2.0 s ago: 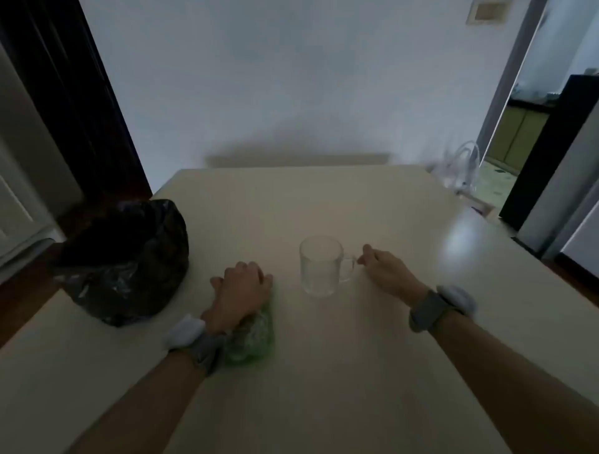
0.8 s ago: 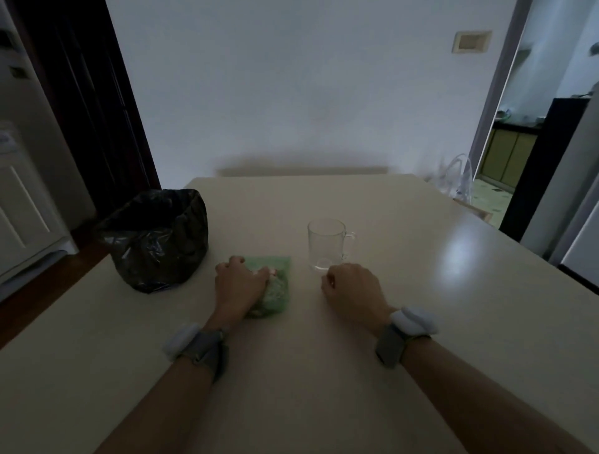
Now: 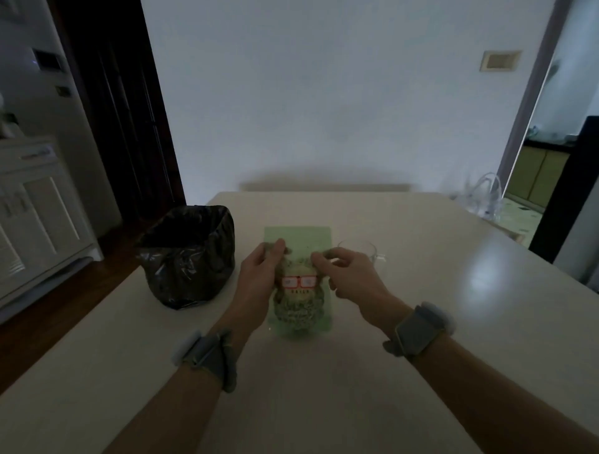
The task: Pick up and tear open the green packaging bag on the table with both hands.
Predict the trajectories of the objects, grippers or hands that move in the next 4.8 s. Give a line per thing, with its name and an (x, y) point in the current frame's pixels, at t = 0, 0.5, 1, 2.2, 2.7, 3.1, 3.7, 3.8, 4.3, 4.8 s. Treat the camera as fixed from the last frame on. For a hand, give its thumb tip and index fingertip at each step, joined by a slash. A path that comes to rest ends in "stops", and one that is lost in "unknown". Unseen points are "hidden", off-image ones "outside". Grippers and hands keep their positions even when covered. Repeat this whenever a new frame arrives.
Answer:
green packaging bag: (299, 281) (334, 285) (327, 285) (329, 294) (320, 293) (320, 293) (330, 293) (329, 295) (332, 290) (334, 283)
left hand: (284, 242)/(290, 254) (310, 241)/(318, 254) (315, 219)/(304, 243) (324, 228)/(329, 225) (312, 230)/(308, 230) (310, 233)/(304, 254) (315, 251)/(299, 267) (313, 252)/(306, 262) (311, 251)/(301, 259) (315, 225)/(306, 250)
right hand: (313, 252)/(314, 264) (341, 247)/(346, 244) (326, 240)/(331, 244) (326, 237)/(324, 249) (317, 239)/(316, 260) (311, 240)/(316, 259) (317, 240)/(328, 258) (320, 246)/(329, 261) (337, 240)/(350, 260) (337, 266)/(350, 269)

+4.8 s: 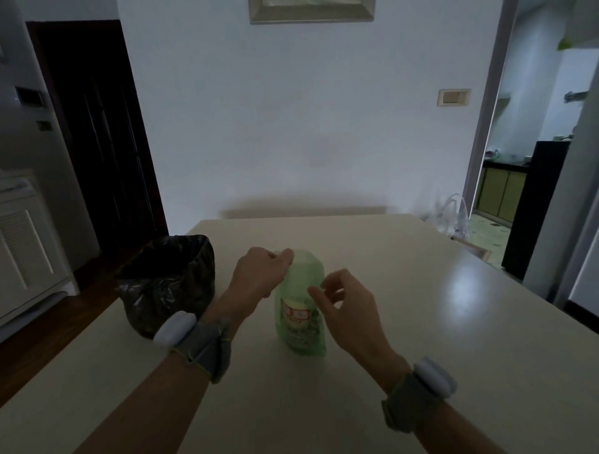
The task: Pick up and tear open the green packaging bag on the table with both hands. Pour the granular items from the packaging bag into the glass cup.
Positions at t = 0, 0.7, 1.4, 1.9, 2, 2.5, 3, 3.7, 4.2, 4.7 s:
green packaging bag: (300, 303) (315, 289) (336, 258) (388, 250) (392, 252) (388, 257) (364, 262) (355, 266) (354, 268) (349, 265)
clear glass cup with handle: (329, 295) (329, 295) (329, 295) (329, 295) (329, 295) (337, 283) (319, 301) (307, 319) stops
left hand: (289, 251)/(280, 274) (288, 273)/(296, 282) (308, 242)/(314, 251) (327, 284)/(298, 276) (342, 286)/(304, 267) (345, 298)/(322, 277) (331, 314)/(309, 288) (323, 321)/(304, 295) stops
right hand: (309, 288)/(322, 290) (334, 265)/(336, 270) (347, 277)/(326, 272) (400, 261)/(384, 254) (403, 262)/(388, 255) (398, 268)/(385, 262) (379, 267)/(368, 262) (372, 266)/(364, 261) (370, 264)/(368, 258) (363, 258)/(363, 250)

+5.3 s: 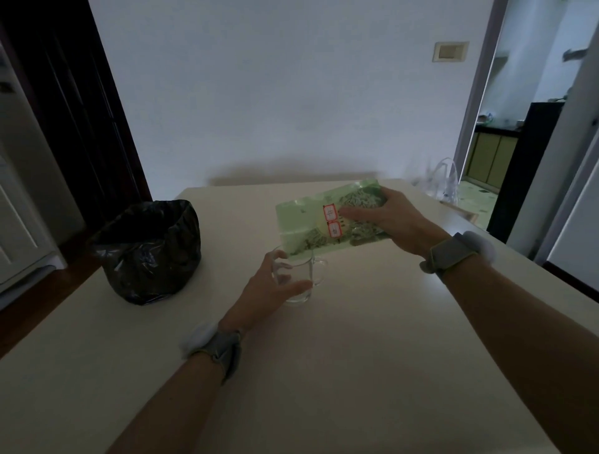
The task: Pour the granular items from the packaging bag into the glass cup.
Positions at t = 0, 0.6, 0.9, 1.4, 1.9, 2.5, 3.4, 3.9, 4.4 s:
green packaging bag: (331, 220) (329, 216) (326, 217) (328, 216) (331, 212) (331, 209) (327, 209) (324, 209) (322, 208)
right hand: (344, 214)/(346, 202) (339, 210)/(341, 195) (336, 208)/(338, 193) (339, 206)/(340, 191) (340, 204)/(342, 188) (338, 199)/(342, 182) (332, 197)/(337, 181) (329, 197)/(336, 182) (326, 196)/(330, 179)

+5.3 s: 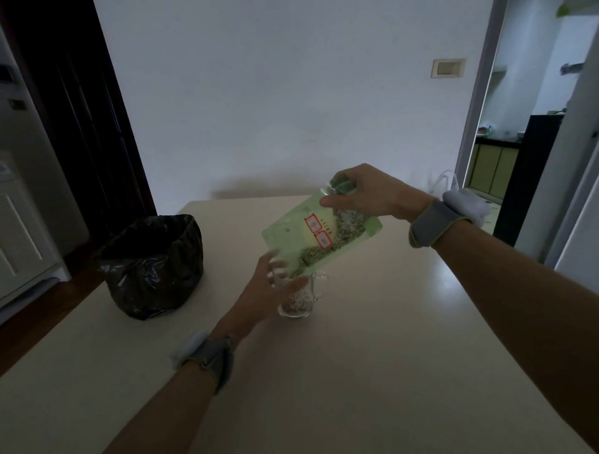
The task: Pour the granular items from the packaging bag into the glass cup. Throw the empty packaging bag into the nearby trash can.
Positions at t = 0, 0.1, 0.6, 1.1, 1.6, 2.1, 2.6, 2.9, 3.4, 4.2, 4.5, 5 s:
green packaging bag: (320, 231) (319, 231) (319, 228) (311, 227) (310, 226) (307, 224) (304, 225) (303, 224) (301, 223) (315, 221) (337, 222) (330, 225)
left hand: (306, 282)/(285, 254) (286, 251)/(280, 239) (269, 241)/(281, 245) (269, 255)/(276, 254) (268, 256)/(277, 254) (270, 256)/(277, 254) (269, 260)/(277, 256) (270, 262)/(277, 256) (271, 262)/(278, 256) (272, 245)/(279, 242) (284, 238)/(286, 236) (297, 199)/(292, 192)
right hand: (318, 197)/(328, 194) (318, 198)/(328, 198) (319, 194)/(333, 193) (305, 189)/(324, 189) (303, 187)/(322, 187) (301, 186)/(319, 184) (292, 179)/(306, 179) (288, 176)/(298, 174) (283, 174)/(291, 175) (322, 172)/(326, 174) (365, 186)/(363, 191) (364, 235)/(355, 241)

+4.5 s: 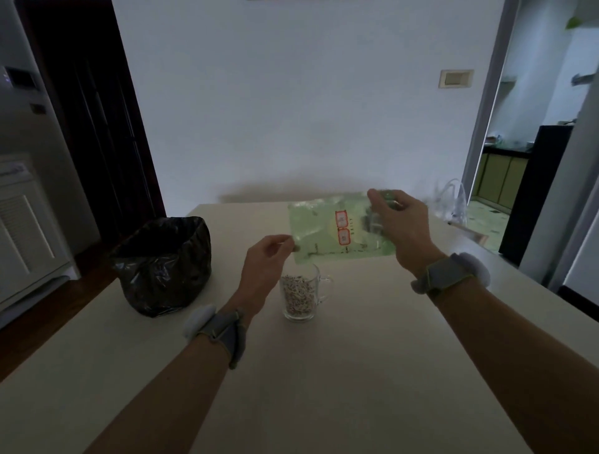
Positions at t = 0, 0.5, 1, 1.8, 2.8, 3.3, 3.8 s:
green packaging bag: (342, 227) (335, 230) (325, 244) (311, 252) (282, 256) (268, 233) (222, 189)
left hand: (290, 241)/(292, 239) (303, 203)/(299, 197) (304, 196)/(307, 199) (294, 206)/(295, 206) (269, 210)/(274, 221) (249, 219)/(256, 227) (158, 218)/(164, 222)
right hand: (369, 192)/(368, 198) (368, 240)/(359, 245) (338, 236)/(336, 239) (316, 208)/(315, 215) (294, 217)/(295, 224) (281, 210)/(283, 215) (247, 186)/(244, 194)

